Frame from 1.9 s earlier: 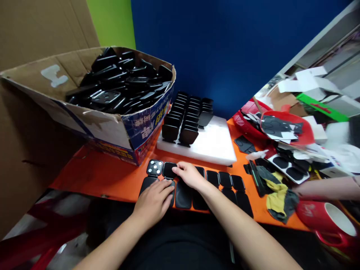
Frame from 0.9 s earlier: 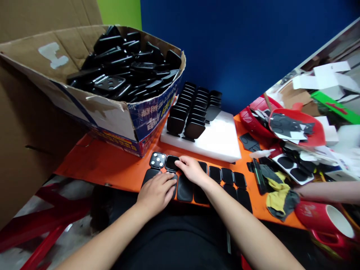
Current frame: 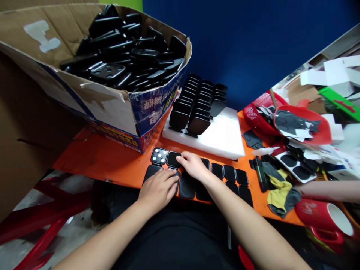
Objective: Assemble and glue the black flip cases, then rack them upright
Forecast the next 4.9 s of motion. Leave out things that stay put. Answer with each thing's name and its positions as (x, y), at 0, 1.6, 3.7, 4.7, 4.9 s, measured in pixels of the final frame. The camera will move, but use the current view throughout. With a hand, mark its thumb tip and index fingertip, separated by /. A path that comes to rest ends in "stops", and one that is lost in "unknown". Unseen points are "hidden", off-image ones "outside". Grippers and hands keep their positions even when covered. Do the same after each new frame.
black flip case: (156, 165) (156, 165) hidden (203, 197) (205, 202)
black square insert: hidden hidden (241, 173) (218, 184) (211, 185)
right hand: (178, 157)/(184, 164) (220, 170)/(214, 165) (248, 177)/(244, 176) (225, 183)/(225, 186) (217, 183)/(217, 187)

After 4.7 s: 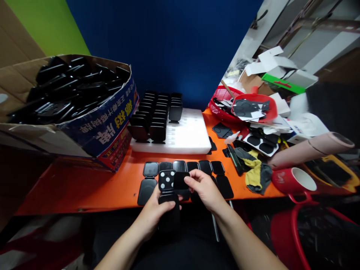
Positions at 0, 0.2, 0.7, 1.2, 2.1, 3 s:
black square insert: (181, 180) (175, 184) (172, 184) (171, 183) (167, 182) (167, 183)
left hand: (176, 201)/(171, 182) (181, 201)/(171, 180) (181, 202)/(171, 180) (179, 201)/(173, 181) (174, 195)/(168, 180) (168, 188)/(168, 185)
right hand: (184, 177)/(188, 181) (178, 180)/(181, 184) (177, 180)/(177, 185) (175, 179)/(180, 184) (170, 181)/(174, 181) (172, 182)/(165, 184)

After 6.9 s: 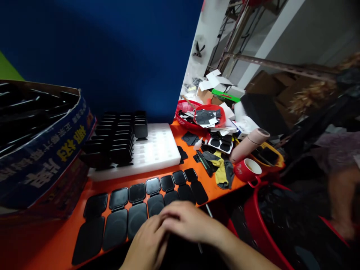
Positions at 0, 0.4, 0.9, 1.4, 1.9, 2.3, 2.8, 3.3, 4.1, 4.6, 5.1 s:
black flip case: (183, 187) (183, 187) (183, 187) (183, 187) (183, 187) (183, 187) (188, 185) (136, 134) (138, 136) (141, 139) (141, 139)
black flip case: (196, 187) (196, 186) (183, 195) (153, 133) (140, 135) (141, 135) (141, 135) hidden hidden hidden hidden
right hand: (166, 223)/(159, 217) (194, 192)/(199, 184) (190, 193)/(188, 192) (157, 133)/(155, 130) (141, 135)/(140, 135) (180, 167)/(182, 169) (195, 190)/(195, 189) (139, 129)/(136, 127) (135, 132)/(132, 132) (172, 175)/(173, 177) (184, 192)/(182, 192)

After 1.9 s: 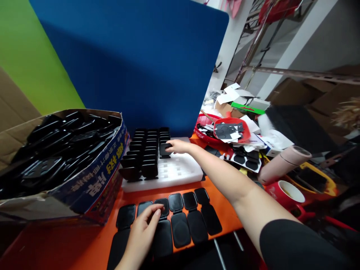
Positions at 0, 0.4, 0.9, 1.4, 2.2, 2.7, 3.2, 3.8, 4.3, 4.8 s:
black flip case: (195, 218) (195, 218) (195, 218) (195, 218) (195, 218) (195, 218) (202, 210) (173, 189) (179, 180) (166, 154)
black flip case: (209, 212) (209, 212) (214, 207) (167, 152) (165, 152) (166, 154) (166, 154) (166, 154) (166, 154) hidden
left hand: (160, 210)/(163, 207) (199, 241)/(205, 226) (203, 250)/(213, 227) (186, 236)/(193, 220) (174, 235)/(180, 220) (185, 248)/(192, 232) (188, 250)/(197, 231) (169, 196)/(154, 179) (161, 192)/(160, 188) (143, 220)/(146, 233)
right hand: (166, 150)/(165, 150) (205, 185)/(206, 187) (223, 213)/(222, 212) (168, 146)/(165, 144) (162, 148)/(159, 147) (197, 193)/(197, 196) (210, 214)/(208, 214) (188, 172)/(186, 175) (187, 163)/(185, 165) (164, 154)/(161, 152)

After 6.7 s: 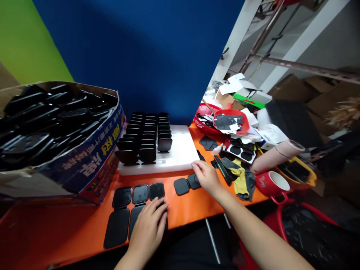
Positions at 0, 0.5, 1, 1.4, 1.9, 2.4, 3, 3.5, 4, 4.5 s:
black flip case: (138, 205) (138, 205) (138, 205) (138, 205) (138, 205) (138, 205) (138, 205) (138, 205) (145, 211) (173, 209)
black flip case: (157, 194) (157, 194) (157, 194) (157, 194) (157, 194) (163, 207) (170, 156) (164, 154) stops
black flip case: (188, 184) (194, 185) (181, 178) (164, 148) stops
left hand: (164, 215)/(168, 205) (184, 187)/(186, 183) (164, 210)/(178, 197) (142, 232)/(150, 220) (149, 236)/(161, 217) (158, 231)/(167, 216) (147, 228)/(152, 213) (139, 235)/(140, 216) (141, 236)/(146, 215) (159, 203)/(154, 185)
right hand: (193, 164)/(189, 164) (197, 185)/(197, 172) (190, 167)/(187, 164) (170, 144)/(167, 144) (177, 166)/(176, 166) (174, 217)/(166, 214) (180, 154)/(178, 156) (163, 157)/(160, 157) (147, 217)/(149, 204) (179, 215)/(174, 211)

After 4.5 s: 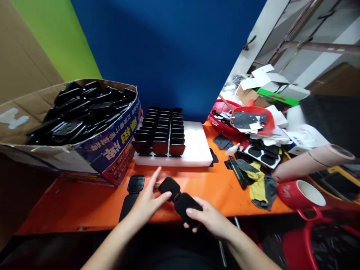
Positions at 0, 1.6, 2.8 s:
black flip case: (132, 197) (132, 197) (187, 185)
black flip case: (181, 201) (189, 115) (191, 115)
black square insert: (136, 184) (136, 184) (172, 179)
left hand: (168, 193)/(165, 177) (148, 203)/(149, 192) (177, 174)/(174, 175)
right hand: (187, 208)/(182, 204) (194, 116)/(194, 109) (201, 186)/(197, 187)

